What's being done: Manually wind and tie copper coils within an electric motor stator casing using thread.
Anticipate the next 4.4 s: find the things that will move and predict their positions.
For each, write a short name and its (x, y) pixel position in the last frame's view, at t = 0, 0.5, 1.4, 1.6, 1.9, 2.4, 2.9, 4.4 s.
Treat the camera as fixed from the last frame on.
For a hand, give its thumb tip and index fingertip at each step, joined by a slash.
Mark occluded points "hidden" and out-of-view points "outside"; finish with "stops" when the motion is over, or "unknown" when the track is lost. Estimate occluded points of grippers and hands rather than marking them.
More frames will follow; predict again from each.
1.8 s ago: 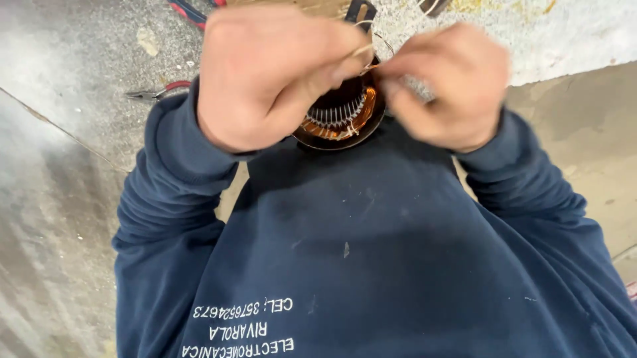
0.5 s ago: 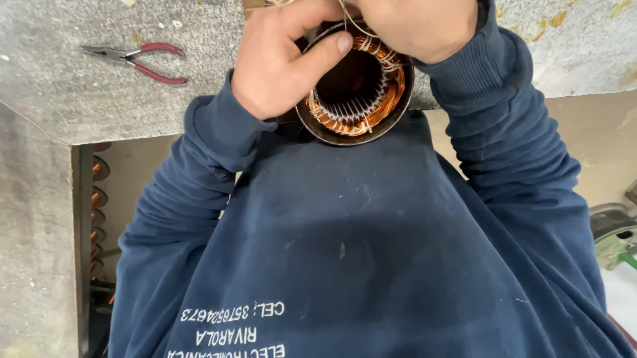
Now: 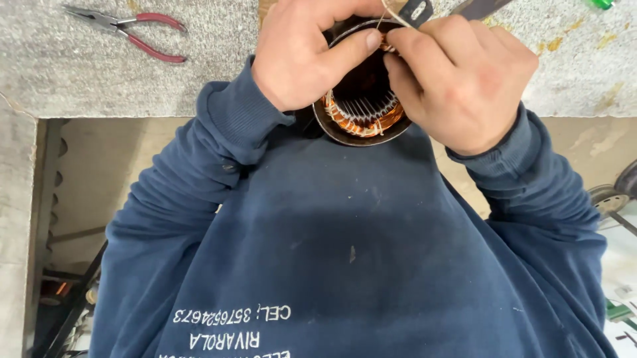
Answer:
left hand: (373, 36)/(389, 12) (368, 38)/(383, 11) (361, 39)/(374, 16) (362, 42)/(377, 14) (361, 39)/(374, 15) (359, 37)/(371, 13) (360, 41)/(375, 18) unknown
right hand: (408, 58)/(400, 45) (408, 53)/(400, 53) (403, 51)/(390, 45) (391, 57)/(390, 50) (387, 46)/(392, 42) (381, 43)/(379, 47) (415, 45)/(404, 37) (399, 58)/(384, 45)

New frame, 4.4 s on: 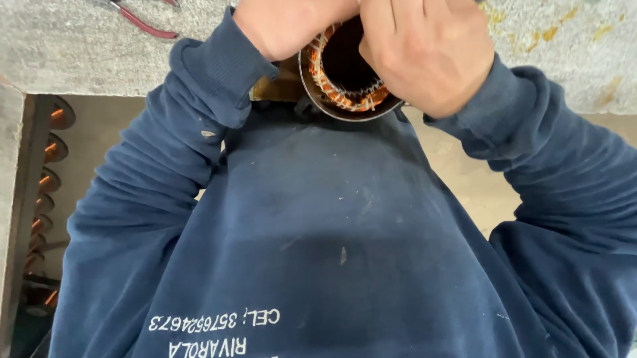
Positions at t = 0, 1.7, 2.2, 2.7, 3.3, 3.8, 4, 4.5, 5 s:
motor stator with copper coils: hidden hidden (374, 50) (383, 55) (384, 48) (414, 54) (414, 54) (404, 49) (411, 50)
white lacing thread: hidden (398, 7) (398, 49) (431, 95) (401, 93) (484, 83) (376, 123) (336, 141) (364, 157)
right hand: (404, 25)/(391, 8) (423, 32)/(431, 43) (387, 88)/(405, 88) (444, 192)/(419, 132) (429, 303)/(350, 152) (441, 312)/(538, 131) (402, 221)/(453, 155) (392, 99)/(401, 83) (392, 118)/(417, 118)

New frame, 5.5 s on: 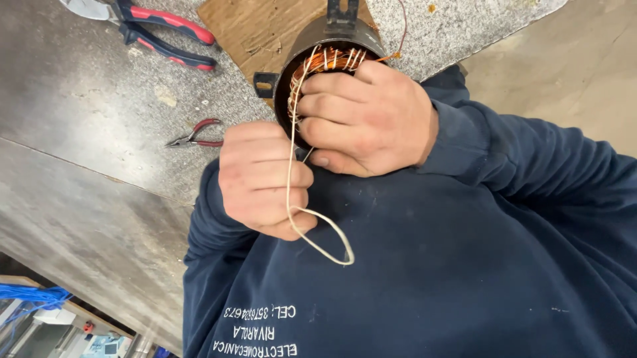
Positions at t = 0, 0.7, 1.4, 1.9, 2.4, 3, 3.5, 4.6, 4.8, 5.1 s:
motor stator with copper coils: (329, 80) (333, 76) (339, 97) (339, 108) (330, 99) (326, 102) (329, 99) stops
white lacing thread: (292, 209) (304, 210) (249, 34) (321, 40) (290, 51) (291, 53) (325, 62) (367, 107) (356, 142) (363, 159)
left hand: (327, 207)/(291, 192) (325, 190)/(300, 175) (325, 78)/(301, 30) (316, 70)/(302, 51) (313, 57)/(297, 35) (311, 61)/(291, 40) (306, 65)/(288, 44) (310, 55)/(272, 24) (311, 57)/(275, 27) (306, 56)/(278, 33)
right hand: (311, 151)/(313, 127) (332, 154)/(361, 139) (288, 41)/(318, 87) unknown

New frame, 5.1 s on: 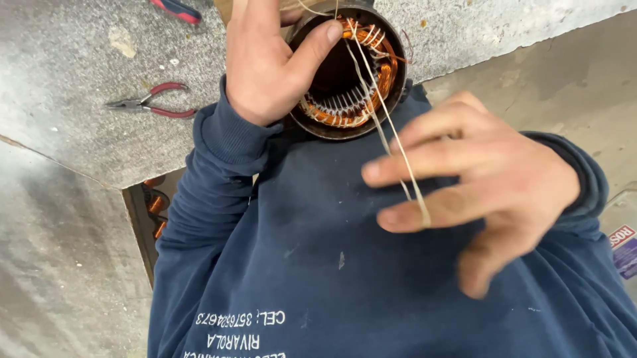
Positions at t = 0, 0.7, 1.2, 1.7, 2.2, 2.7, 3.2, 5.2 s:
motor stator with copper coils: (345, 74) (343, 76) (343, 76) (336, 55) (341, 54) (345, 54) (349, 51) (302, 73)
white lacing thread: (393, 134) (304, 166) (315, 183) (238, 69) (209, 28) (187, 60) (272, 37) outside
left hand: (328, 25)/outside (324, 42)/outside (321, 195)/(316, 165) (332, 203)/(294, 172) (305, 184)/(275, 157) (309, 192)/(289, 162) (338, 101)/(359, 78) (295, 34)/outside
right hand: (476, 291)/(397, 209) outside/(301, 271) (396, 290)/(318, 237) (310, 122)/(318, 101) (320, 132)/(351, 126) (325, 138)/(360, 129) (349, 135)/(375, 133) outside

